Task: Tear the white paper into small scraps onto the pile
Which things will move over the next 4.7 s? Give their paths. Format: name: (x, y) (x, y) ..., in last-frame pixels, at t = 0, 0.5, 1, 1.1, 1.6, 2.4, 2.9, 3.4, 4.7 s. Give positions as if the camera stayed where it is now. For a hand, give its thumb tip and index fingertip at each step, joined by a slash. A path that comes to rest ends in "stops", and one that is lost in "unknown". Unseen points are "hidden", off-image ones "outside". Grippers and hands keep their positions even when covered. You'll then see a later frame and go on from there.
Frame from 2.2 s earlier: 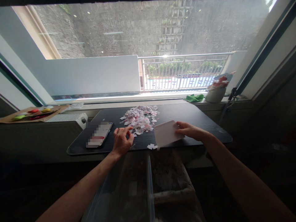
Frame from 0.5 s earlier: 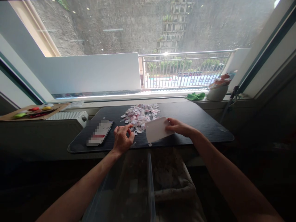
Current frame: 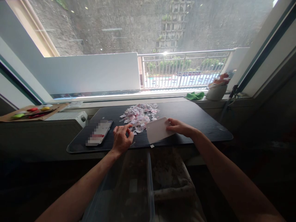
pale pink plastic scraper card: (158, 131) (163, 130) (158, 123) (154, 124) (151, 126) (152, 127) (151, 127) (150, 129) (147, 129)
left hand: (132, 132)/(133, 126) (131, 132)/(133, 127) (130, 132)/(132, 126) (128, 131)/(129, 126) (121, 131)/(123, 126) (123, 132)/(125, 126) stops
right hand: (166, 130)/(164, 125) (170, 130)/(168, 125) (165, 126)/(166, 121) (160, 126)/(161, 122) (158, 128)/(159, 123) (161, 129)/(161, 125) (158, 130)/(159, 125) (156, 131)/(157, 126) (155, 130)/(155, 125)

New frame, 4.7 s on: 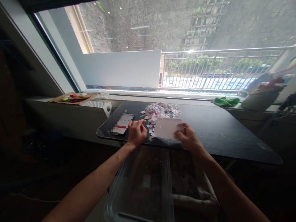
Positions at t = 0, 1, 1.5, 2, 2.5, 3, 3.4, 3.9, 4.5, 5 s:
pale pink plastic scraper card: (168, 128) (165, 129) (168, 128) (167, 130) (165, 134) (175, 128) (167, 127) (169, 126) (176, 127) (182, 128)
small white paper scrap: hidden hidden hidden hidden hidden (163, 137) (163, 137) (168, 138) (174, 140) (174, 140)
right hand: (176, 132)/(177, 126) (175, 133)/(173, 126) (180, 132)/(179, 125) (176, 133)/(176, 127) (174, 136)/(173, 131) (186, 132)/(185, 126) (179, 131)/(175, 124) (182, 129)/(179, 122) (190, 129)/(186, 124) (195, 131)/(193, 125)

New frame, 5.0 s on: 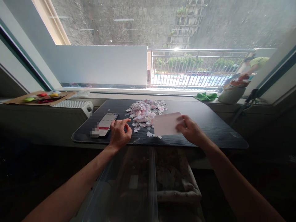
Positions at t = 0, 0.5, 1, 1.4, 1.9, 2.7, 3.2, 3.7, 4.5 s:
pale pink plastic scraper card: (167, 124) (172, 126) (173, 130) (175, 132) (165, 125) (169, 123) (169, 122) (169, 122) (172, 122)
small white paper scrap: (160, 137) (160, 138) (161, 143) (163, 146) hidden hidden hidden hidden hidden
left hand: (129, 127)/(131, 121) (144, 139)/(144, 125) (148, 145)/(149, 125) (148, 145)/(149, 125) (149, 145)/(148, 137) (150, 134)/(149, 137) (145, 126)/(143, 132) (146, 129)/(147, 126) (144, 137)/(145, 135)
right hand: (178, 126)/(177, 121) (181, 129)/(181, 125) (181, 132)/(180, 127) (183, 133)/(181, 128) (175, 127)/(175, 123) (177, 127)/(177, 122) (177, 127)/(177, 122) (177, 127)/(178, 121) (180, 125)/(180, 120)

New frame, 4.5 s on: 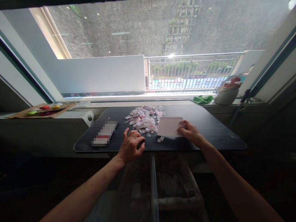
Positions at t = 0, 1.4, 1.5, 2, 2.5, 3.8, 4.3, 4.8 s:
pale pink plastic scraper card: (170, 126) (165, 126) (158, 127) (150, 127) (159, 127) (155, 130) (168, 127) (158, 131)
pair of white paper scraps: hidden hidden hidden hidden hidden (142, 143) (142, 143) (154, 144)
left hand: (143, 143)/(145, 141) (128, 133)/(130, 131) (126, 134)/(129, 132) (127, 136)/(131, 133) stops
right hand: (178, 129)/(178, 124) (173, 128)/(173, 124) (165, 129)/(166, 125) (158, 129)/(158, 124) (166, 129)/(165, 123) (165, 130)/(163, 125) (177, 129)/(176, 124) (165, 131)/(163, 126)

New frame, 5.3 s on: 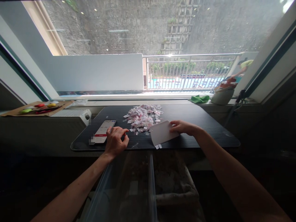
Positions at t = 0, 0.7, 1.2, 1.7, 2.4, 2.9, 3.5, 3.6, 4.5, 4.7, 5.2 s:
pale pink plastic scraper card: (162, 133) (170, 134) (159, 126) (157, 133) (155, 133) (152, 136) (148, 138) (149, 136) (169, 125) (166, 123) (162, 127)
left hand: (126, 135)/(129, 133) (126, 135)/(129, 132) (127, 136)/(129, 132) (127, 136)/(130, 133) (127, 136)/(129, 133) (127, 136)/(130, 133) (127, 135)/(129, 132) (127, 136)/(129, 132) (130, 136)/(132, 135) (136, 134)/(138, 133) (134, 135)/(136, 133)
right hand: (169, 132)/(167, 128) (178, 133)/(175, 128) (166, 130)/(168, 126) (164, 136)/(165, 133) (162, 137)/(163, 133) (160, 139)/(161, 135) (156, 139)/(156, 135) (157, 137)/(157, 133) (176, 129)/(178, 125) (173, 127)/(174, 123) (171, 129)/(172, 125)

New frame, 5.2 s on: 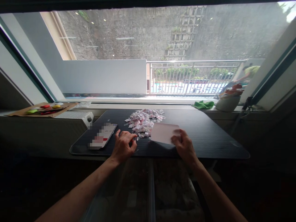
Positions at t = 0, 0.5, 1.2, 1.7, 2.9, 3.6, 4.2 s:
pale pink plastic scraper card: (165, 133) (164, 133) (156, 132) (157, 129) (179, 134) (176, 132) (174, 137)
small white paper scrap: hidden hidden hidden hidden (162, 145) (162, 145) (161, 153)
right hand: (173, 136)/(174, 131) (172, 135)/(173, 130) (164, 134)/(164, 128) (165, 131)/(163, 126) (189, 137)/(187, 130) (186, 135)/(185, 128) (184, 139)/(183, 135)

